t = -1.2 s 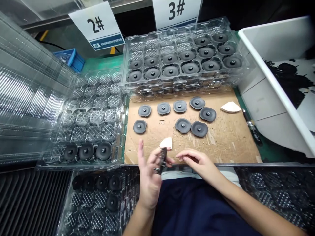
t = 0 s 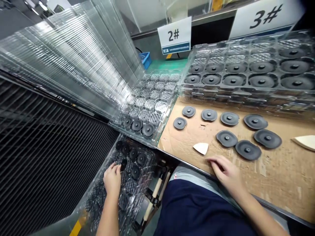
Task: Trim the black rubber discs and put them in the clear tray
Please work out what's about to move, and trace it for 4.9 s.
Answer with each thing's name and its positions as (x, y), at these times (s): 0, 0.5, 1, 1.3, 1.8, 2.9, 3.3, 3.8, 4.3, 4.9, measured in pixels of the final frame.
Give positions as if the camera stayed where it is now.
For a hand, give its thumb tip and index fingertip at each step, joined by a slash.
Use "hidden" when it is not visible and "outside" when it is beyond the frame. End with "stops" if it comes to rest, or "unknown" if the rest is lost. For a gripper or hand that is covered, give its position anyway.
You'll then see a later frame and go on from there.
black rubber disc: (123, 165) (132, 162) stops
black rubber disc: hidden hidden hidden hidden (247, 166) (177, 148) (185, 151) (210, 160) (213, 161) (214, 166)
white wedge-shaped trimming pad: (201, 148) (201, 148) (201, 148) (201, 148) (201, 148) (193, 149) (185, 142) (227, 164) (221, 162) (226, 148)
left hand: (123, 164)/(121, 162) (148, 162)/(145, 154) (193, 139)/(195, 136) (195, 140)/(196, 137) (230, 142)/(259, 148) (172, 148)/(176, 140) (188, 149)/(192, 140) (213, 163)/(212, 147) (221, 165)/(221, 154) unknown

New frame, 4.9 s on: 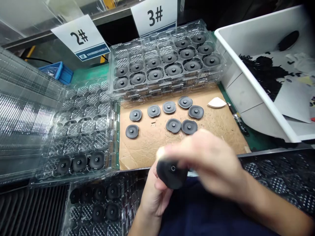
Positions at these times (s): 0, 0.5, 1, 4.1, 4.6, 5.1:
black rubber disc: (165, 172) (166, 178) (161, 178) (160, 161) (163, 168) (159, 176)
white wedge-shaped trimming pad: (161, 153) (161, 161) hidden (155, 174) (179, 163) (140, 187)
right hand: (178, 157)/(166, 155) (161, 173)/(149, 177) (159, 161)/(146, 166) (169, 177)/(155, 171) (179, 166)/(167, 163) (153, 175)/(140, 177)

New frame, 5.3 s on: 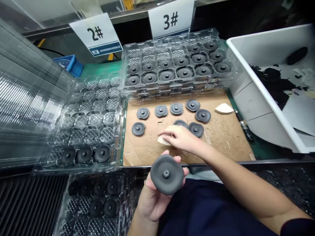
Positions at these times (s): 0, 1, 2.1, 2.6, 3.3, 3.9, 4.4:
black rubber disc: (166, 174) (174, 173) (66, 159) (50, 158) stops
left hand: (150, 181)/(164, 155) (188, 186)/(154, 146) (56, 164)/(58, 161) (22, 181)/(12, 176) (149, 151)/(155, 145) unknown
right hand: (164, 136)/(158, 136) (187, 179)/(182, 175) (182, 158)/(176, 162) (181, 156)/(175, 161) (224, 137)/(209, 135) (255, 74)/(260, 70) (278, 56)/(272, 56)

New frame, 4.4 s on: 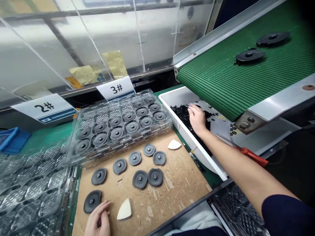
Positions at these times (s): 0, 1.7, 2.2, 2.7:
black rubber disc: (250, 56) (136, 233) outside outside
white wedge-shaped trimming pad: (125, 210) outside outside outside
right hand: (187, 109)/(186, 108) outside outside outside

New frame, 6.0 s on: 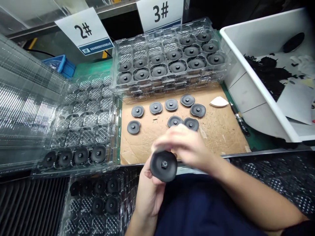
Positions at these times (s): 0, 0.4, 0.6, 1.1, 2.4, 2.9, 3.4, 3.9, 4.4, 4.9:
black rubber disc: hidden (155, 162) (153, 154) (161, 166) hidden (164, 175) (156, 180) (151, 163) hidden hidden
white wedge-shaped trimming pad: (155, 149) (172, 147) (172, 152) (172, 173) hidden hidden (145, 162) (190, 160) (182, 160) (171, 159)
right hand: (166, 149)/(155, 154) (172, 146)/(167, 144) (150, 166)/(138, 162) (176, 172)/(163, 174) (173, 164)/(161, 166) (168, 168)/(149, 172) (161, 160)/(146, 157) (191, 157)/(182, 154) (167, 177)/(152, 173) (181, 161)/(166, 166)

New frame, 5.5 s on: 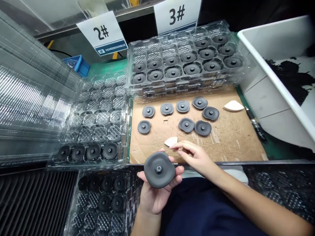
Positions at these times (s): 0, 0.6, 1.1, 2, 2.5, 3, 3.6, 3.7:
black rubber disc: (159, 169) (178, 166) (158, 151) (184, 42) stops
left hand: (141, 172)/(159, 153) (185, 177)/(153, 150) (155, 158)/(157, 159) (190, 28)/(187, 29) unknown
right hand: (178, 151)/(169, 149) (193, 168)/(181, 158) (169, 135)/(176, 149) unknown

